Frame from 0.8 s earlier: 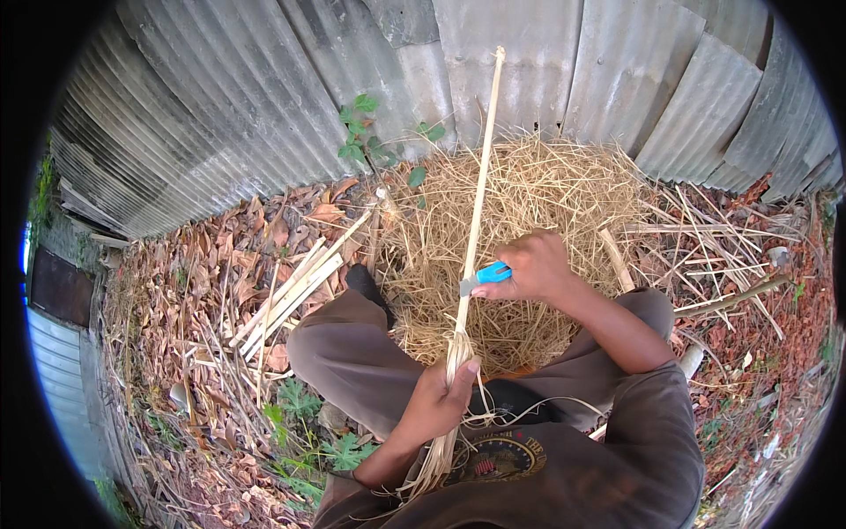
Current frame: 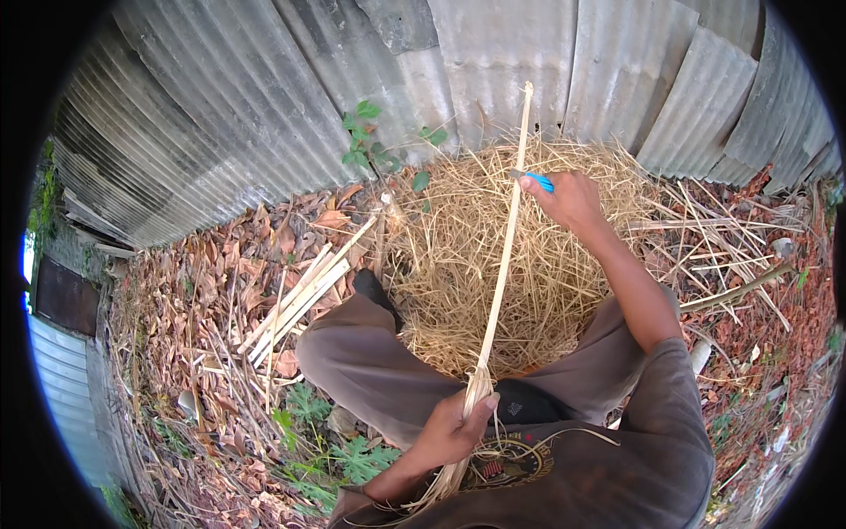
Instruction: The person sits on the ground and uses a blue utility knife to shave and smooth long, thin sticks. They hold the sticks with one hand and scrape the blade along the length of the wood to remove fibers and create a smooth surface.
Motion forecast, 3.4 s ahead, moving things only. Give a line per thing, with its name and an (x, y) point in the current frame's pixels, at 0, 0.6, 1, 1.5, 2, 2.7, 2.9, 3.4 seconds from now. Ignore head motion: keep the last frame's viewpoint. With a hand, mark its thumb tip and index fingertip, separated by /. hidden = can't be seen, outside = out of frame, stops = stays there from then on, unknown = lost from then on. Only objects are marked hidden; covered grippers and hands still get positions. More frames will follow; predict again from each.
long pale wooden stick with frayed end: (501, 286) (473, 274) (491, 290) (482, 276) (498, 280) (475, 279) (481, 283) (485, 284)
blue utility knife: (539, 181) (490, 291) (528, 200) (513, 220) (547, 167) (504, 252) (520, 204) (518, 200)
left hand: (492, 400)/(487, 411) (479, 379)/(470, 379) (481, 398)/(472, 397) (481, 384)/(475, 401) (479, 413)/(476, 428) (475, 393)/(470, 411) (478, 402)/(472, 420) (479, 407)/(475, 417)
right hand: (517, 189)/(553, 207) (477, 307)/(518, 280) (508, 211)/(549, 223) (492, 243)/(533, 233) (526, 173)/(560, 193) (486, 275)/(528, 254) (503, 217)/(541, 221) (504, 198)/(544, 201)

